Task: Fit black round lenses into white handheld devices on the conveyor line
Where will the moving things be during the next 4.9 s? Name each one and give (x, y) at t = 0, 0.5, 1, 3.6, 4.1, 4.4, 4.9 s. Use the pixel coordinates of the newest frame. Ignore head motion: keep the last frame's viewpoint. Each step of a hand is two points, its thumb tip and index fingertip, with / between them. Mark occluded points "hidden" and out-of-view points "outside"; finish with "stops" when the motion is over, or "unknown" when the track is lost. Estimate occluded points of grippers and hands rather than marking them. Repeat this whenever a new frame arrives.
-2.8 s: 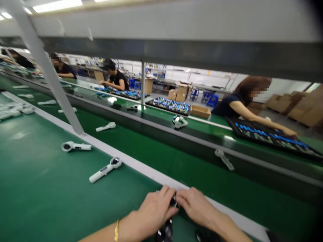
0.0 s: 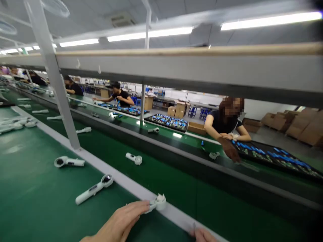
white handheld device: (155, 204) (156, 211) (152, 223) (145, 165) (126, 159) stops
white handheld device: hidden (242, 192) (242, 192) hidden hidden (145, 200) (157, 217)
left hand: (136, 217)/(149, 205) (153, 233)/(166, 208) (161, 217)/(166, 219) (161, 183)/(166, 170) (164, 165)/(161, 156) (161, 212)/(160, 189) (162, 234)/(166, 210)

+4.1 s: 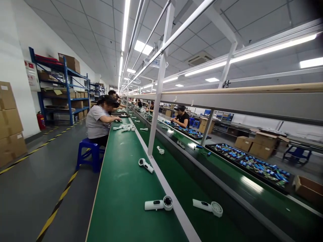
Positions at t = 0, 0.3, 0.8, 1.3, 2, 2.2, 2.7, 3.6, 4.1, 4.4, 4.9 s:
white handheld device: hidden outside outside outside outside outside (217, 219) (198, 183) stops
white handheld device: hidden hidden hidden hidden hidden hidden outside outside (238, 232) (207, 177) (207, 177)
white handheld device: (158, 204) (158, 204) (158, 204) (158, 204) (158, 204) (158, 204) (158, 204) (158, 204) (158, 204) (166, 197) outside
left hand: (256, 240)/(246, 216) outside outside outside outside outside (235, 234)/(244, 223) outside (224, 234)/(223, 217) (173, 204)/(174, 190) outside

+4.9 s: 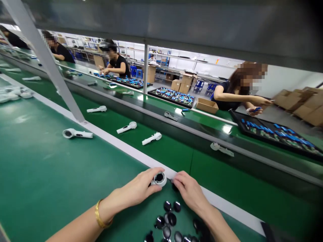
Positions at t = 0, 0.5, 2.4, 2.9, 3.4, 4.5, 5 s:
white handheld device: (157, 179) (169, 187) (164, 143) (147, 135) stops
white handheld device: (222, 149) (222, 149) (222, 149) (182, 128) (194, 154) (176, 185) (178, 185)
left hand: (160, 187)/(165, 170) (171, 195)/(174, 181) (162, 148)/(167, 141) (187, 137)/(187, 132) (176, 153)/(174, 148) (174, 193)/(176, 180) (177, 193)/(178, 183)
right hand: (177, 179)/(174, 185) (181, 187)/(180, 198) (186, 187)/(185, 202) unknown

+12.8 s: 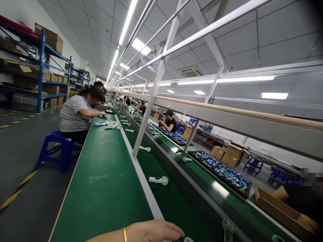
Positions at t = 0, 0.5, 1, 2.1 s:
white handheld device: (186, 239) outside outside outside

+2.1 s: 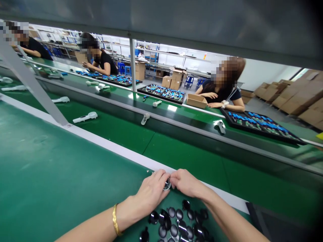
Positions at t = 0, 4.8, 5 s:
white handheld device: (165, 183) (98, 117) (98, 117)
white handheld device: (145, 119) (164, 192) (164, 192)
left hand: (166, 189)/(171, 180) (164, 203)/(172, 185) (168, 206)/(174, 178)
right hand: (173, 180)/(174, 190) (184, 192)/(180, 204) (181, 191)/(182, 204)

